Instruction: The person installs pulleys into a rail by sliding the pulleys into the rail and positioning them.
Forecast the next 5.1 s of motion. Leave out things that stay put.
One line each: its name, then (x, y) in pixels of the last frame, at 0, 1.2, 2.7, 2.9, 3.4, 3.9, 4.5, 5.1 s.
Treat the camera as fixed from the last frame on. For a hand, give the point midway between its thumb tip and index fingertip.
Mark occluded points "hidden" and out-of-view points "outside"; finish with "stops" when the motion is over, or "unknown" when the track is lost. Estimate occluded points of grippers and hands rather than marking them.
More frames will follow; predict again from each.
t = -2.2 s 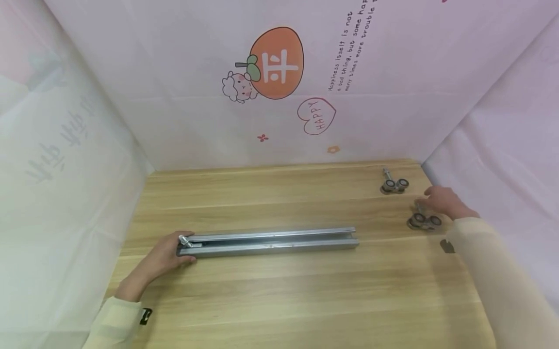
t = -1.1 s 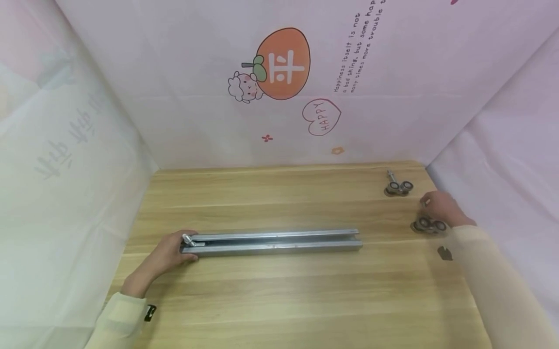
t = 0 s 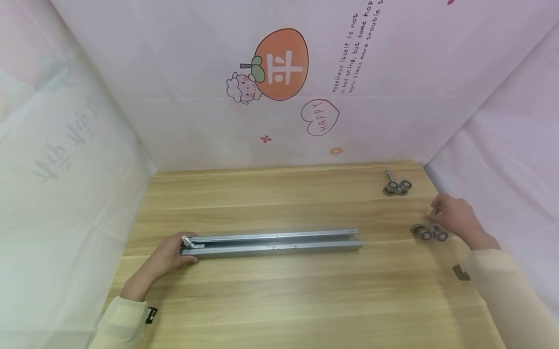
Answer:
metal wheeled pulley with bolt: (430, 231) (427, 237) (425, 238) (419, 238) (398, 238) (383, 238) (371, 237) (366, 237)
right hand: (437, 213) (439, 235) (437, 237) (431, 237) (410, 235) (395, 236) (382, 234) (375, 236)

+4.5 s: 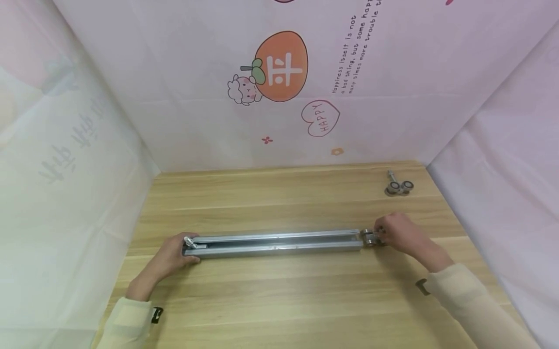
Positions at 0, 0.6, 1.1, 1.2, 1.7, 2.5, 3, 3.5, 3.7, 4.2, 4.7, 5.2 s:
metal wheeled pulley with bolt: (373, 238) (368, 238) (367, 238) (367, 238) (364, 237) (358, 237) (352, 236) (345, 237) (341, 237) (330, 237) (320, 238) (313, 239)
right hand: (384, 234) (377, 236) (378, 238) (377, 238) (371, 237) (364, 238) (358, 238) (349, 238) (346, 237) (336, 238) (325, 238) (319, 238)

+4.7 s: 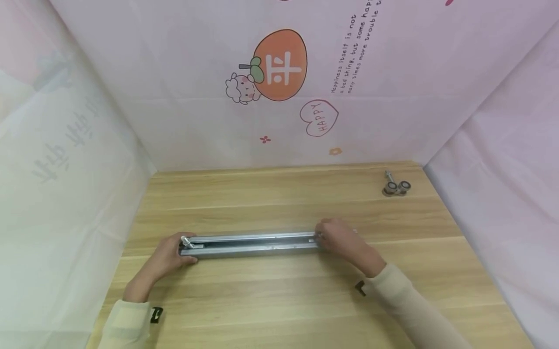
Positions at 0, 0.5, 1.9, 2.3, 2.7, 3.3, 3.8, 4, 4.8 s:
metal wheeled pulley with bolt: (318, 238) (311, 239) (292, 240) (283, 241) (277, 241) (270, 242) stops
right hand: (323, 238) (317, 239) (299, 239) (289, 240) (284, 240) (278, 240) (272, 240) (272, 241) (335, 177)

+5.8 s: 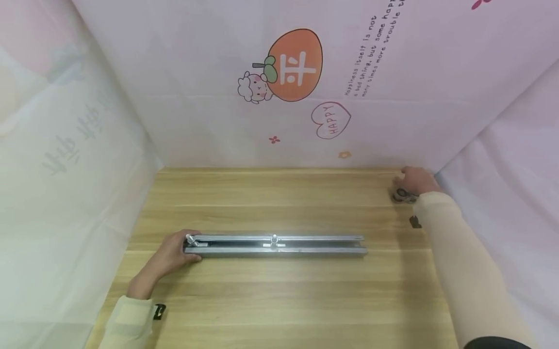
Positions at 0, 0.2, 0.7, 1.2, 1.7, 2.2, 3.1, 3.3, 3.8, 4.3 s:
metal wheeled pulley with bolt: (404, 194) (402, 194) (400, 195) (403, 197) (404, 201) (407, 205) (407, 209) stops
right hand: (404, 176) (405, 182) (404, 189) (406, 187) (414, 187) (421, 192) (419, 202) (418, 203) (418, 204) (417, 208)

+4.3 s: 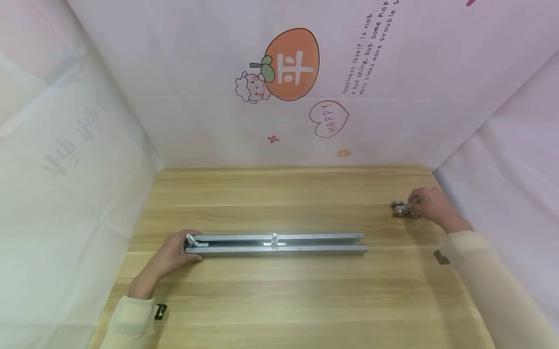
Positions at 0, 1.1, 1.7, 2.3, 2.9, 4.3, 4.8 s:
metal wheeled pulley with bolt: (404, 208) (390, 228) (381, 238) (375, 243) (373, 243) (360, 241) (356, 240)
right hand: (416, 205) (401, 223) (393, 234) (387, 240) (382, 241) (366, 242) (361, 242)

